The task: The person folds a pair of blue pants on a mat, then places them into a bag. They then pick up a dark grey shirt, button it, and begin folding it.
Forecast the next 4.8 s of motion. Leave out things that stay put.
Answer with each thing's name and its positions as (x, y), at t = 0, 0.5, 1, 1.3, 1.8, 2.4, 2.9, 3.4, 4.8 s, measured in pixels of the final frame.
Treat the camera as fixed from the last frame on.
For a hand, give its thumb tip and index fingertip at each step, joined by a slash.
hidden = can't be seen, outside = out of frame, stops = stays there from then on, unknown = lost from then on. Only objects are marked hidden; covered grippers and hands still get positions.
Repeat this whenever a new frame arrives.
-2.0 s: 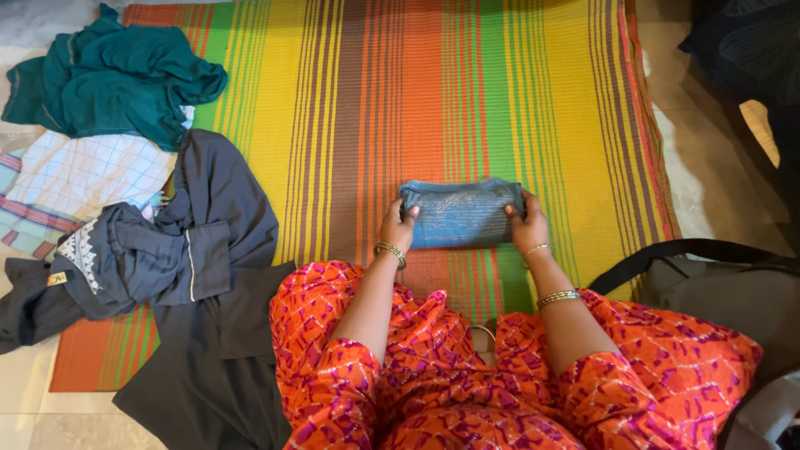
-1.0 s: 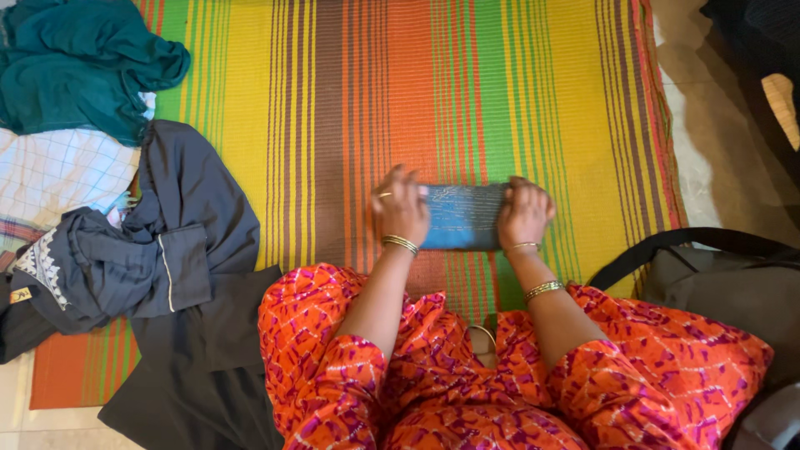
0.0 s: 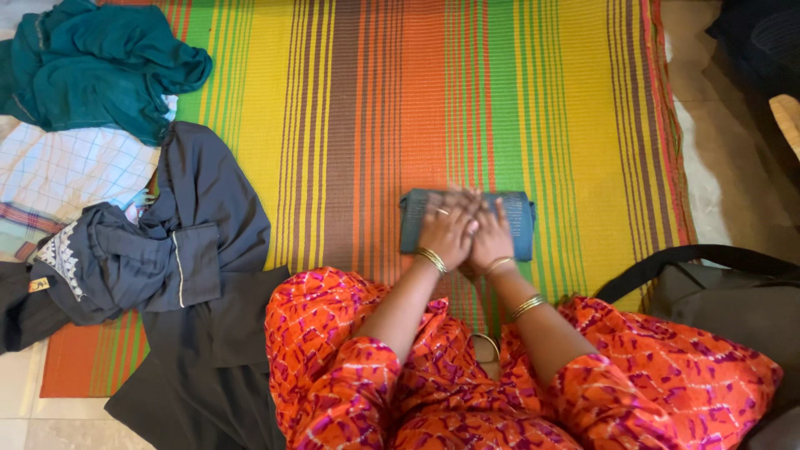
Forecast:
folded blue garment: (466, 224) (466, 224) (466, 224) (468, 219) (479, 207) (471, 234) (494, 249) outside hidden
left hand: (473, 222)/(469, 191) (427, 200)/(407, 182) (452, 217)/(443, 195) (425, 209)/(393, 188) (408, 228)/(424, 203) (430, 228)/(423, 230) (424, 230)/(431, 213) (378, 194)/(379, 192) (284, 213)/(261, 209)
right hand: (467, 227)/(473, 202) (510, 205)/(524, 185) (487, 218)/(496, 192) (513, 205)/(538, 202) (563, 220)/(555, 216) (518, 220)/(519, 228) (560, 266)/(554, 245) outside (629, 225)/(637, 215)

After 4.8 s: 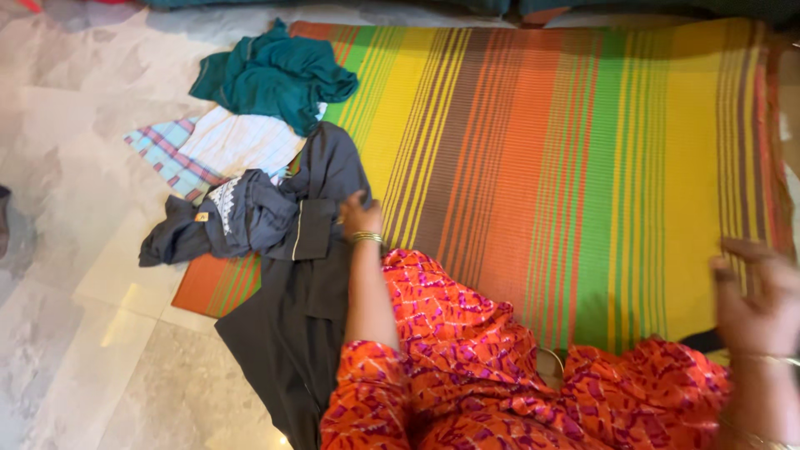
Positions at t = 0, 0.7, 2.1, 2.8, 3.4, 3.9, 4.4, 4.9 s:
dark grey pants: (310, 285) (361, 226) (518, 293) (556, 296) (692, 348) (637, 96) (565, 167) (559, 173)
grey striped shirt with white trim: (240, 220) (254, 208) (272, 218) (257, 230) stops
left hand: (375, 202)/(356, 196) (409, 179)/(403, 175) (228, 224)/(221, 227) (510, 313)/(496, 248) (529, 285)/(537, 278) (514, 121)/(480, 76) (525, 253)/(509, 216) (530, 276)/(521, 257)
right hand: (709, 262)/(720, 255) (628, 258)/(624, 255) (611, 282)/(629, 263) (729, 265)/(735, 264) outside (661, 269)/(689, 245) (571, 267)/(584, 264) (565, 315)/(568, 303)

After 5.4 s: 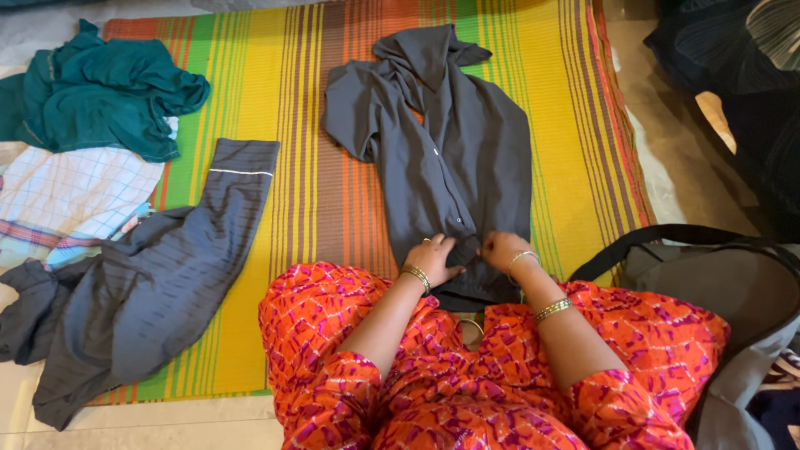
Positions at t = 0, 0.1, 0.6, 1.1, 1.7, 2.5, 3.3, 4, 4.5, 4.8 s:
dark grey pants: (444, 156) (444, 156) (446, 161) (445, 161) (445, 158) (446, 158) (446, 160) (445, 160) (450, 161) (456, 168)
left hand: (462, 272)/(453, 241) (461, 275)/(453, 245) (472, 273)/(459, 273) (461, 249)/(451, 248) (454, 245)/(448, 240) (455, 243)/(447, 236) (461, 247)/(447, 241) (460, 252)/(448, 254) (484, 278)/(467, 273) (503, 311)/(485, 302)
right hand: (478, 251)/(487, 248) (480, 241)/(488, 238) (465, 248)/(477, 232) (469, 235)/(475, 233) (458, 235)/(456, 221) (464, 236)/(463, 226) (459, 233)/(463, 235) (459, 240)/(462, 233) (470, 224)/(474, 218) (478, 218)/(483, 213)

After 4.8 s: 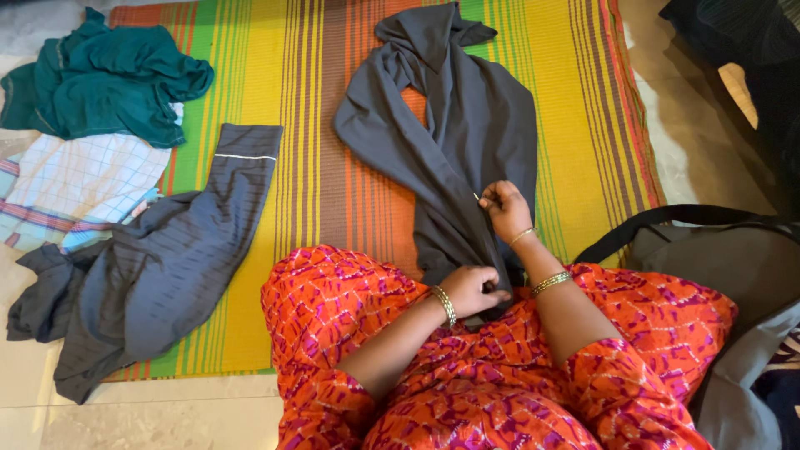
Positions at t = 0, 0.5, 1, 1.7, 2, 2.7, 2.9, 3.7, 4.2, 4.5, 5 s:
left hand: (507, 295)/(489, 286) (504, 298)/(489, 289) (437, 211)/(437, 220) (439, 215)/(432, 221) (441, 217)/(436, 228) (373, 201)/(380, 205) (353, 201)/(360, 201) (444, 218)/(441, 224) (452, 232)/(450, 227) (450, 227)/(450, 222) (450, 220)/(447, 225)
right hand: (482, 202)/(488, 196) (486, 197)/(490, 192) (456, 226)/(457, 222) (446, 236)/(448, 224) (445, 230)/(449, 225) (435, 259)/(437, 255) (437, 267)/(438, 261) (451, 229)/(457, 224) (466, 219)/(461, 219) (468, 211)/(462, 216) (466, 209)/(462, 214)

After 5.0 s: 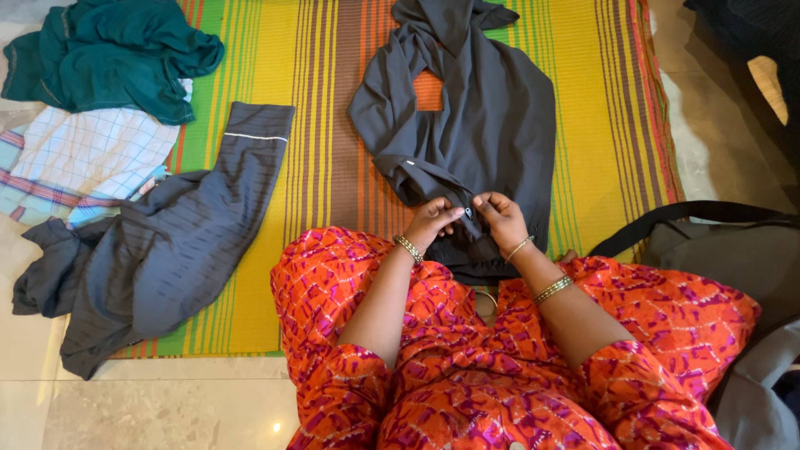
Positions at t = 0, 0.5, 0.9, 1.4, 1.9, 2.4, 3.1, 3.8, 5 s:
dark grey pants: (464, 135) (464, 135) (464, 134) (464, 135) (467, 140) (470, 139) (487, 131) (473, 267) (475, 253)
left hand: (461, 211)/(457, 216) (460, 211)/(458, 212) (454, 206)/(453, 209) (454, 208)/(452, 212) (388, 184)/(357, 189) (392, 196)/(359, 185) (378, 217)/(368, 173) (310, 290)/(307, 254) (330, 288)/(337, 267)
right hand: (478, 200)/(474, 204) (473, 204)/(469, 203) (469, 209)/(468, 200) (468, 212)/(469, 208) (545, 225)/(546, 224) (496, 255)/(512, 250) (626, 185)/(633, 169) (664, 381)/(639, 358) (672, 320)/(643, 281)

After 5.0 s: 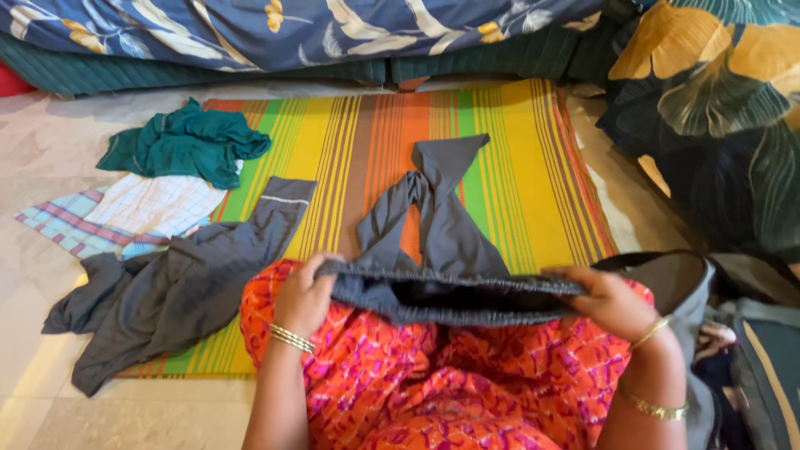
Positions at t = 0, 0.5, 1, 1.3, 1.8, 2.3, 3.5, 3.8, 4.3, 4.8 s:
dark grey pants: (431, 250) (438, 246) outside (450, 107) (440, 186) (436, 191) (446, 185) (446, 187) (436, 188) (439, 187)
left hand: (332, 269)/(338, 258) (360, 231)/(370, 245) outside (353, 194)/(356, 169) (376, 258)/(363, 261) (381, 262)/(375, 267) (443, 256)/(435, 247) (443, 255)/(442, 260) (426, 265)/(424, 263) (430, 257)/(427, 250)
right hand: (568, 300)/(547, 276) (528, 255)/(517, 244) (683, 2)/outside (563, 201)/(558, 182) (515, 256)/(522, 258) (498, 267)/(509, 266) (493, 258)/(490, 252) (449, 278)/(464, 256) (453, 279)/(459, 259) (470, 260)/(475, 250)

